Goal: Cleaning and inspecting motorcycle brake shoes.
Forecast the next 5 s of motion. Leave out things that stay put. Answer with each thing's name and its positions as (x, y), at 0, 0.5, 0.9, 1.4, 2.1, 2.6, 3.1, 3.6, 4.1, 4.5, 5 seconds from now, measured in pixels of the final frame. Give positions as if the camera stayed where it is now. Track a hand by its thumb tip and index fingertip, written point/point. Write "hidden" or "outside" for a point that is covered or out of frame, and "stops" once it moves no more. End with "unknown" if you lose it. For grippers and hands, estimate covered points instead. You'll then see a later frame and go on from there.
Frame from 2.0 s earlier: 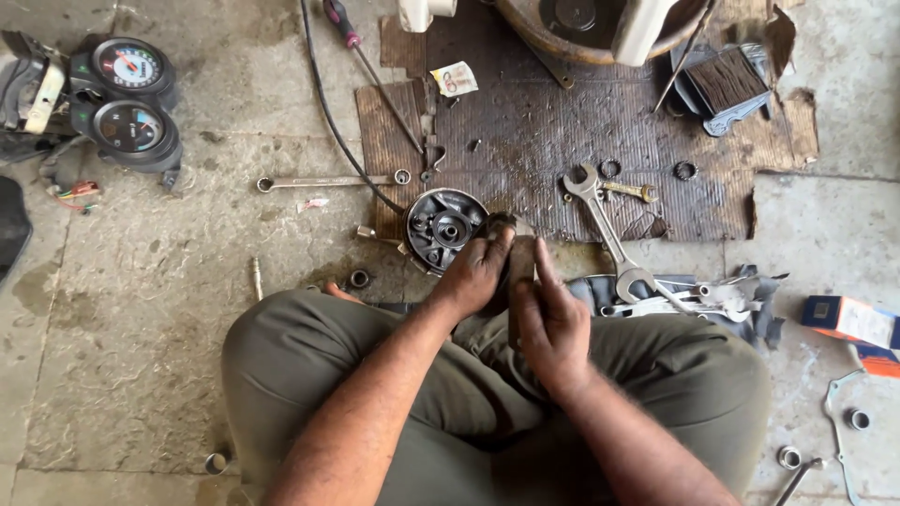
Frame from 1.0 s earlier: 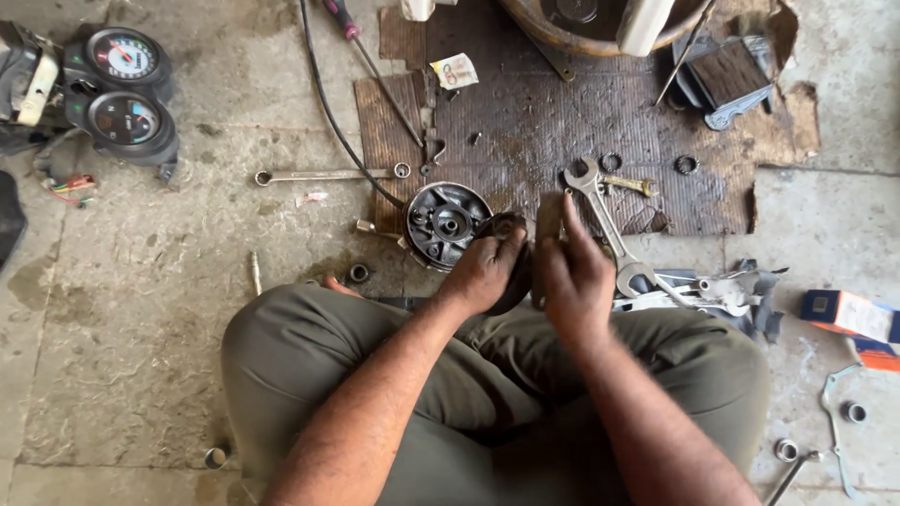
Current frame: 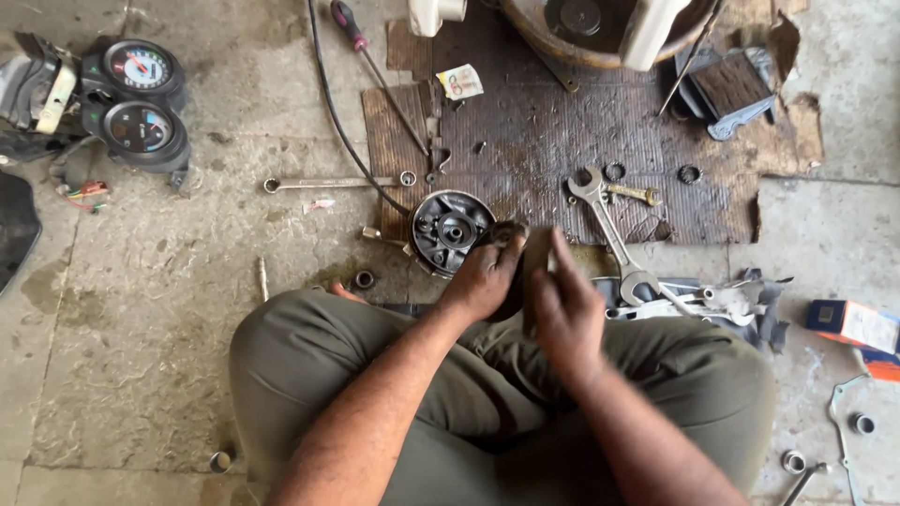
flat metal file: (536, 267) (535, 271) (550, 250) (528, 267) (538, 256) (547, 242) (580, 248) (545, 252) (525, 268) (527, 265) (534, 266)
left hand: (518, 235)/(529, 242) (517, 241)/(526, 242) (520, 240)/(517, 274) (512, 248)/(516, 240) (510, 236)/(521, 251) (514, 238)/(521, 260) (505, 235)/(493, 281) (504, 235)/(499, 283) (493, 225)/(511, 265) (494, 228)/(514, 253) (498, 232)/(508, 264)
right hand: (550, 267)/(564, 225) (545, 271)/(565, 226) (548, 256)/(567, 212) (548, 267)/(560, 240) (542, 264)/(561, 222) (547, 252)/(565, 211) (582, 245)/(596, 205) (550, 256)/(563, 212) (532, 275)/(548, 229) (537, 266)/(549, 220) (537, 273)/(557, 227)

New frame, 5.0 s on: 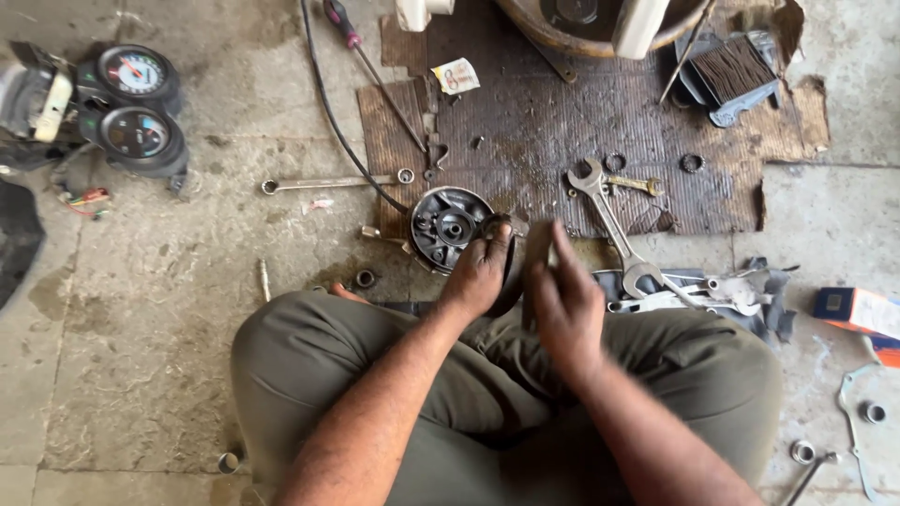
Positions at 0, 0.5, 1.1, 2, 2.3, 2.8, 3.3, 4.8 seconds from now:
flat metal file: (537, 261) (547, 238) (547, 241) (544, 245) (545, 246) (540, 250) (516, 274) (535, 246)
right hand: (541, 268)/(560, 222) (550, 251)/(560, 207) (551, 252)/(570, 207) (544, 262)/(554, 216) (547, 259)/(558, 216) (540, 255)/(558, 213) (528, 272)/(539, 234) (536, 255)/(550, 211)

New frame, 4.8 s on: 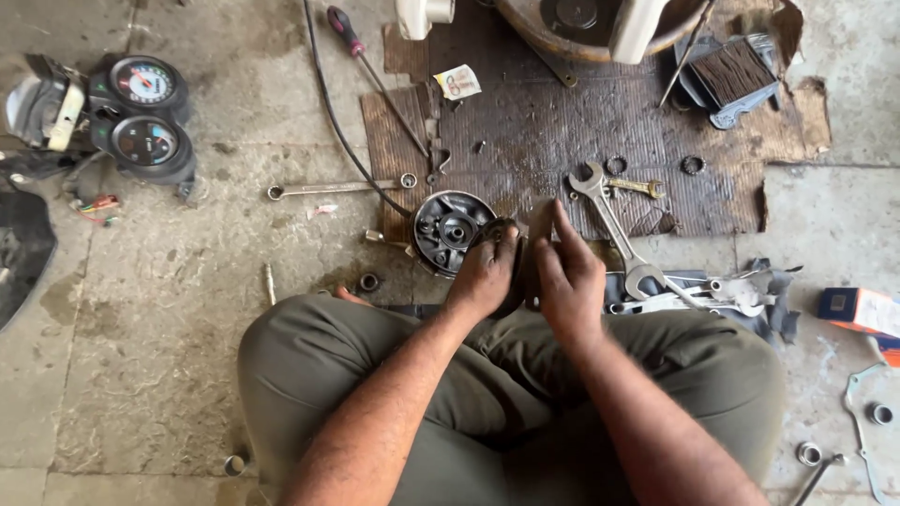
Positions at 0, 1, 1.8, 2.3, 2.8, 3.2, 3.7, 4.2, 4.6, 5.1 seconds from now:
dark round brake shoe assembly: (509, 263) (497, 268) (496, 281) (506, 269) (503, 269) (491, 265) (509, 271) (490, 267) (494, 272) (486, 274)
flat metal file: (540, 245) (525, 265) (591, 226) (554, 230) (544, 246) (537, 245) (544, 239) (521, 257) (527, 246) (519, 262)
left hand: (512, 230)/(518, 265) (507, 236)/(502, 262) (490, 248)/(490, 257) (490, 235)/(517, 241) (505, 248)/(515, 265) (491, 246)/(496, 272) (515, 253)/(513, 280) (493, 250)/(497, 274) (497, 249)/(497, 276) (490, 243)/(499, 263)
right hand: (541, 253)/(554, 210) (535, 258)/(549, 219) (599, 221)/(609, 188) (562, 245)/(560, 213) (548, 242)/(550, 210) (539, 256)/(545, 214) (547, 241)/(552, 201) (523, 266)/(535, 225) (524, 255)/(535, 211) (524, 269)/(542, 227)

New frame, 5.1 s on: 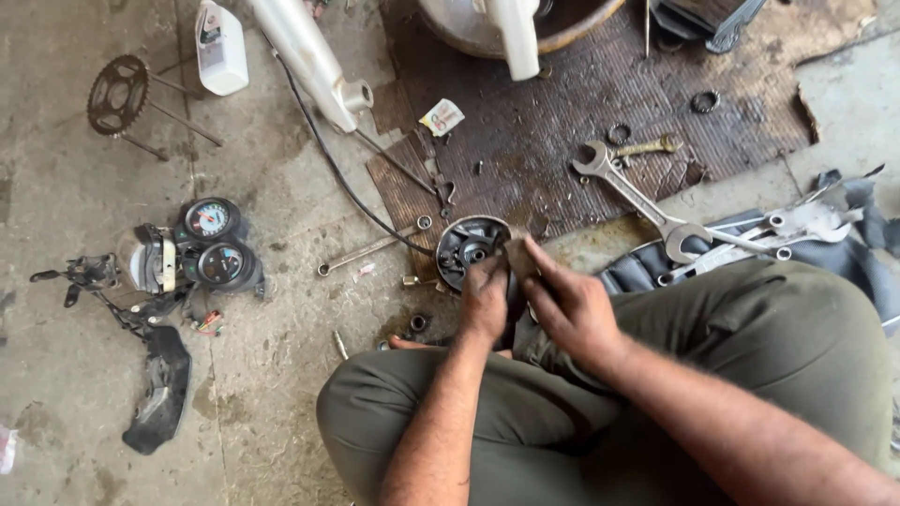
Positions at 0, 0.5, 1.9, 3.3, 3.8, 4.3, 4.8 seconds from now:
flat metal file: (526, 268) (537, 250) (538, 241) (536, 242) (536, 251) (529, 269) (531, 264)

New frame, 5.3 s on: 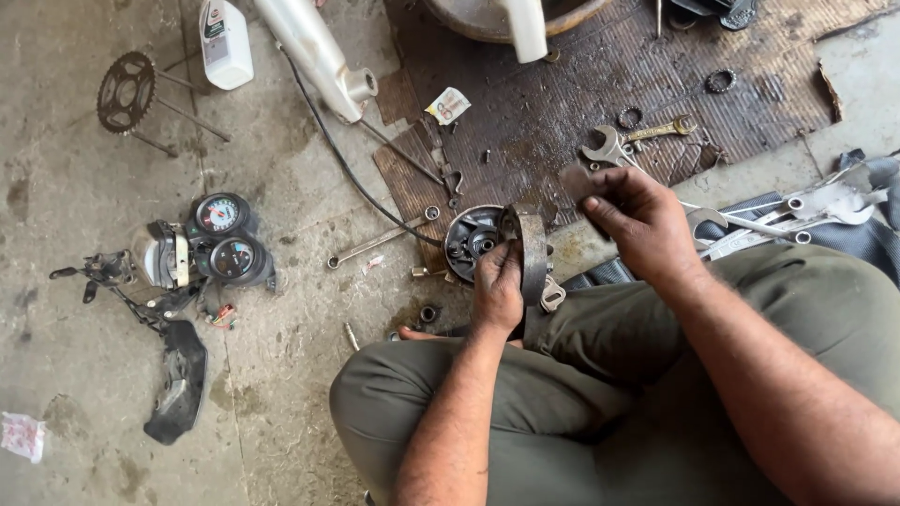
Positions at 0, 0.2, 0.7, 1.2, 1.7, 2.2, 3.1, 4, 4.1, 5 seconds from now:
dark round brake shoe assembly: (529, 263) (527, 258) (512, 253) stops
flat metal file: (585, 197) (576, 219) (549, 252) (546, 253) (540, 254) (539, 258) (527, 265) (536, 255) (526, 268) (534, 254)
left hand: (518, 243)/(542, 251) (519, 246)/(540, 253) (527, 252)/(531, 276) (527, 256)/(532, 268) (522, 251)/(527, 267) (520, 247)/(524, 269) (511, 247)/(523, 268) (512, 242)/(520, 265) (511, 242)/(522, 262) (522, 249)/(528, 272)
right hand: (595, 200)/(594, 182) (587, 216)/(587, 208) (555, 239)/(550, 243) (554, 242)/(544, 244) (549, 249)/(540, 252) (547, 253)/(537, 256) (533, 268)/(518, 274) (546, 257)/(532, 253) (541, 259)/(525, 259) (549, 247)/(529, 249)

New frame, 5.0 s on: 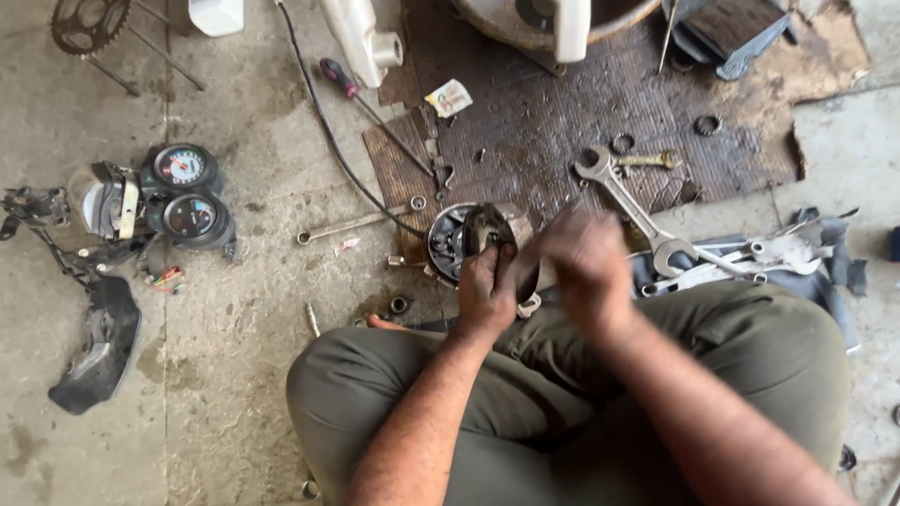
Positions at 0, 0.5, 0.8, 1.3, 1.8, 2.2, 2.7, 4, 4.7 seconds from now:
flat metal file: (534, 253) (546, 243) (556, 229) (557, 224) (553, 235) (528, 270) (527, 266) (530, 263) (518, 277)
left hand: (513, 250)/(514, 274) (520, 261)/(521, 276) (524, 258)/(526, 268) (521, 258)/(525, 267) (515, 250)/(517, 269) (510, 249)/(519, 268) (517, 258)/(519, 271) (500, 251)/(503, 276) (493, 243)/(509, 263)
right hand: (548, 249)/(533, 247) (555, 239)/(543, 239) (559, 238)/(547, 235) (559, 241)/(548, 236) (560, 252)/(544, 244) (553, 267)/(530, 263) (558, 257)/(533, 256) (544, 265)/(529, 256) (543, 271)/(517, 267)

